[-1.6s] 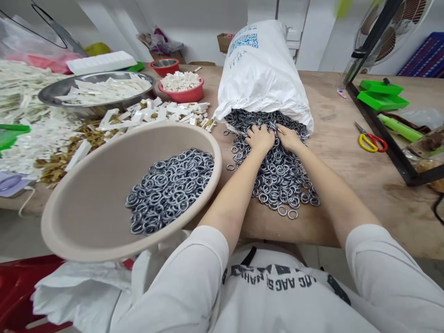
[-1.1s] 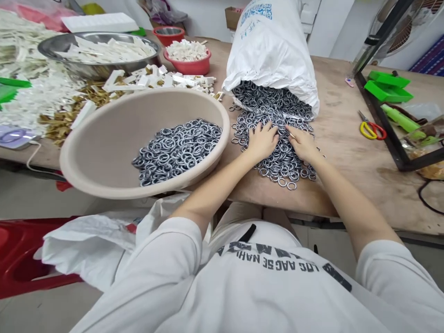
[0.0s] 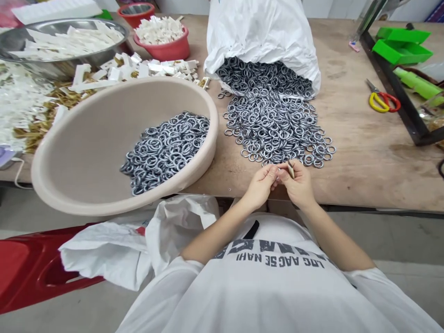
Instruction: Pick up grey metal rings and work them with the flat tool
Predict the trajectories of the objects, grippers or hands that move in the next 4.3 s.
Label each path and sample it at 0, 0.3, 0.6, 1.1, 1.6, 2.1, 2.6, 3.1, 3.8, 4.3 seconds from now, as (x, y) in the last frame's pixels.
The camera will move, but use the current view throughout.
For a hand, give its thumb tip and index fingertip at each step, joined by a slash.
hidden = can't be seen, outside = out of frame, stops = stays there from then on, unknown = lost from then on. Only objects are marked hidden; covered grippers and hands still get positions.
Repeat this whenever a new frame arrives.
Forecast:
flat cream-handled blade tool: (290, 170) (278, 175) (276, 176) (291, 165) (281, 168) (290, 163) (288, 168) (282, 175) (281, 170) (294, 168)
grey metal ring: (279, 170) (271, 170) (270, 170) (263, 168) hidden hidden hidden hidden hidden hidden
left hand: (280, 166)/(277, 179) (271, 160)/(268, 176) (271, 162)/(269, 175) (265, 163)/(266, 172) (262, 160)/(263, 163) (275, 167)/(272, 168) (276, 174)/(275, 176) (274, 173)/(275, 177) (263, 167)/(262, 177) (280, 173)/(275, 183)
right hand: (278, 169)/(277, 171) (275, 178)/(276, 181) (272, 180)/(274, 183) (281, 168)/(285, 165) (279, 169)/(278, 166) (281, 165)/(278, 158) (283, 170)/(282, 173) (277, 178)/(285, 183) (278, 170)/(279, 171) (281, 171)/(281, 170)

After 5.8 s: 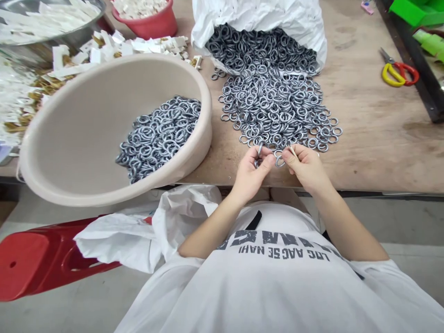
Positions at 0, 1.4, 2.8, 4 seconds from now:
flat cream-handled blade tool: (293, 153) (280, 169) (293, 156) (277, 171)
left hand: (275, 157)/(270, 157) (278, 154)/(273, 168) (280, 154)/(280, 167) (275, 154)/(272, 175)
right hand: (281, 151)/(283, 160) (274, 174)/(282, 176) (283, 152)/(282, 163) (279, 169)/(287, 179)

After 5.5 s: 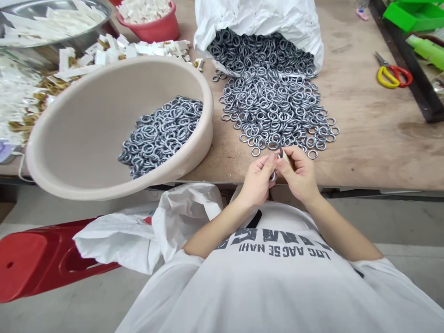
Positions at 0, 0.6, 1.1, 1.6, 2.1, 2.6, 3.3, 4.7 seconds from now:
flat cream-handled blade tool: (285, 156) (278, 169) (264, 152) (275, 154) (276, 163) (267, 174) (277, 164) hidden
grey metal ring: (279, 154) (273, 162) (241, 162) (246, 155) hidden hidden hidden hidden
grey metal ring: hidden hidden (255, 151) (264, 162) (263, 159) (260, 165) hidden (267, 172)
left hand: (277, 153)/(279, 166) (272, 154)/(269, 170) (242, 156)/(245, 169) (257, 153)/(258, 162) (260, 152)/(264, 167) (258, 151)/(263, 168) (264, 161)/(270, 173) (265, 160)/(262, 181)
right hand: (277, 159)/(275, 154) (275, 174)/(281, 180) (258, 156)/(260, 147) (265, 155)/(266, 161) (265, 161)/(266, 160) (262, 180)/(273, 181) (265, 171)/(268, 164) (290, 147)/(292, 162)

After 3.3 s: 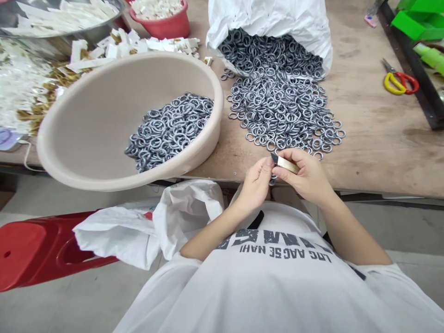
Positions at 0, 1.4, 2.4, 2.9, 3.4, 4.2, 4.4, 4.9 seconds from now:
flat cream-handled blade tool: (285, 164) hidden (274, 134) (290, 137) (268, 129) (173, 115) (214, 108) (302, 143)
grey metal ring: hidden hidden hidden hidden (264, 149) (213, 129) (196, 123) (276, 146)
left hand: (273, 159)/(277, 172) (274, 158)/(270, 179) (169, 123)/(182, 134) (174, 128)/(184, 144) (179, 129)/(192, 140) (147, 134)/(152, 129) (169, 145)/(170, 132) (275, 149)/(279, 149)
right hand: (273, 170)/(275, 163) (299, 147)/(299, 162) (266, 139)/(268, 134) (287, 138)/(288, 135) (257, 130)/(255, 126) (160, 116)/(179, 130) (198, 117)/(194, 116) (278, 145)/(277, 142)

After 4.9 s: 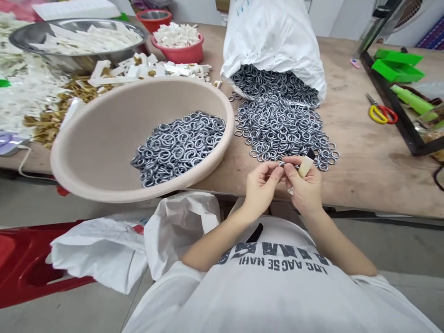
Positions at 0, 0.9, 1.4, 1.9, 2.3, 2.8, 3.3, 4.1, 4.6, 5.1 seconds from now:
flat cream-handled blade tool: (306, 165) (284, 184) (284, 172) (296, 173) (288, 176) (279, 185) (268, 167) (289, 184) (278, 189) (296, 166)
grey metal ring: (283, 166) (281, 176) (268, 179) hidden hidden hidden hidden hidden hidden hidden
grey metal ring: hidden hidden hidden (283, 173) (274, 179) (276, 180) (248, 179) hidden hidden hidden
grey metal ring: hidden hidden hidden hidden hidden hidden hidden (278, 183) (274, 182) (281, 198)
left hand: (283, 169)/(285, 168) (282, 164)/(279, 182) (270, 170)/(272, 177) (280, 172)/(279, 176) (275, 170)/(274, 186) (278, 174)/(274, 189) (248, 171)/(252, 170) (279, 181)/(278, 190) (277, 176)/(271, 190) (279, 186)/(274, 201)
right hand: (285, 165)/(283, 162) (281, 189)/(287, 196) (280, 174)/(283, 169) (287, 172)/(285, 178) (282, 180)/(280, 177) (280, 184)/(283, 192) (269, 170)/(269, 167) (276, 188)/(274, 180) (274, 194)/(281, 197) (285, 169)/(288, 174)

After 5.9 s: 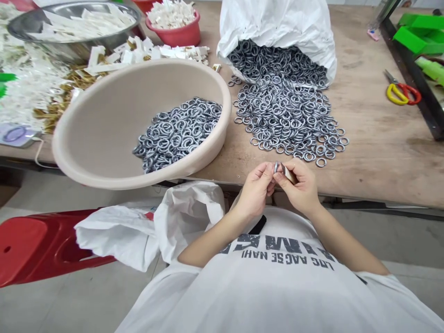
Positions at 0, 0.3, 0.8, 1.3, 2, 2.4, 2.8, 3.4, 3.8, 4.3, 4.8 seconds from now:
flat cream-handled blade tool: (288, 173) (291, 173) (282, 175) (284, 165) (273, 181) (297, 157) (295, 157) (295, 165) (300, 165) (297, 173) (294, 175)
grey metal ring: (277, 168) (277, 174) (270, 176) (276, 185) (268, 173) (270, 181) hidden hidden hidden hidden hidden
small bunch of grey metal rings: hidden hidden hidden hidden hidden (266, 189) (260, 183) hidden hidden hidden hidden
left hand: (274, 163)/(275, 176) (275, 167)/(272, 183) (270, 164)/(270, 183) (274, 169)/(272, 189) (267, 163)/(266, 181) (272, 169)/(271, 187) (265, 163)/(267, 172) (276, 163)/(270, 170) (280, 165)/(277, 171) (281, 168)/(281, 178) (285, 171)/(285, 181)
right hand: (275, 175)/(276, 173) (272, 182)/(274, 167) (278, 179)/(278, 179) (283, 168)/(285, 177) (269, 186)/(278, 192) (291, 159)/(296, 156) (297, 160)/(296, 155) (292, 167)/(293, 162) (299, 167)/(295, 162) (285, 172)/(281, 165) (284, 176)/(278, 167)

